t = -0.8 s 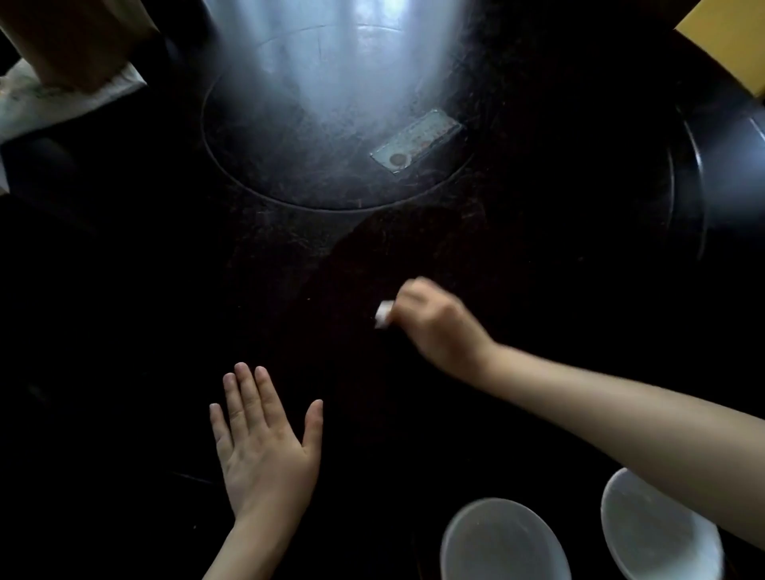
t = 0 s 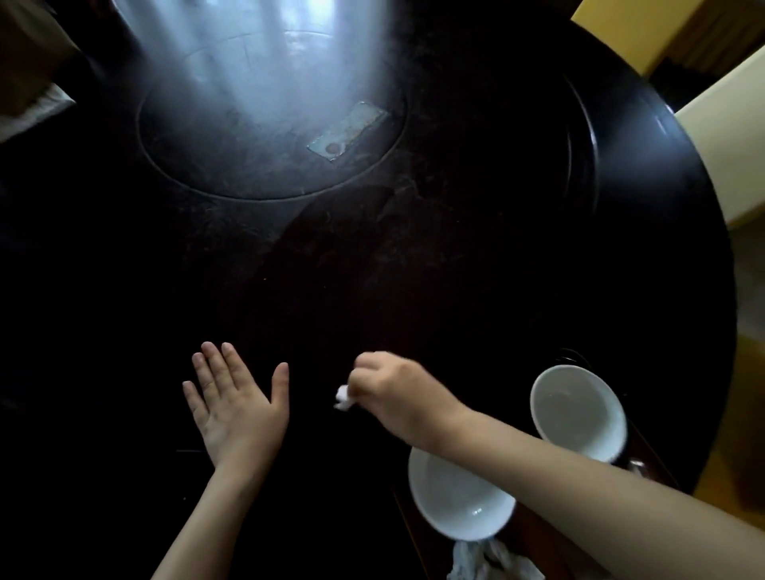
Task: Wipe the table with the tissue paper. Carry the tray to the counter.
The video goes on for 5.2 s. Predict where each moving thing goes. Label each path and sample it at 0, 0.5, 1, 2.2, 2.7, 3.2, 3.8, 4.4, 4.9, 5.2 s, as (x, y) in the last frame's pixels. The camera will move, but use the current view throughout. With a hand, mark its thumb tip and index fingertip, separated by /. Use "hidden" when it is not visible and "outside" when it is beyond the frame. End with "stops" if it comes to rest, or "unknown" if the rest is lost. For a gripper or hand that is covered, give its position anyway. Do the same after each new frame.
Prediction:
small crumpled white tissue: (344, 397) (589, 535) (565, 535) (541, 550) (591, 578) outside hidden hidden hidden hidden
orange-brown serving tray with dishes: (544, 514) (544, 514) (550, 525) (544, 541) (594, 571) outside hidden hidden hidden hidden
left hand: (281, 364)/(218, 341) (305, 444)/(286, 409) (427, 526)/(401, 501) (400, 514)/(398, 513) (435, 473)/(439, 478) (728, 512)/(700, 540) unknown
right hand: (345, 393)/(360, 399) (602, 552)/(613, 558) (652, 525)/(631, 497) (670, 498)/(672, 515) outside outside unknown

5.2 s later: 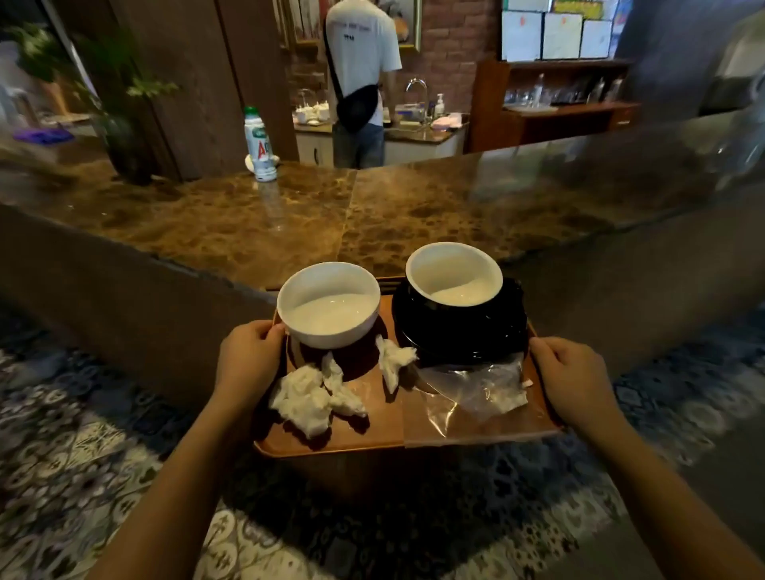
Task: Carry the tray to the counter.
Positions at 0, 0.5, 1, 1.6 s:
small crumpled white tissue: (392, 361) (402, 261) (404, 238) (408, 231)
orange-brown serving tray with dishes: (404, 368) (409, 264) (410, 238) (411, 233)
left hand: (280, 321)/(295, 339) (323, 235)/(326, 250) (346, 209)/(340, 220) (357, 205)/(350, 215)
right hand: (536, 336)/(540, 369) (500, 239)/(499, 257) (483, 218)/(484, 236) (479, 216)/(484, 230)

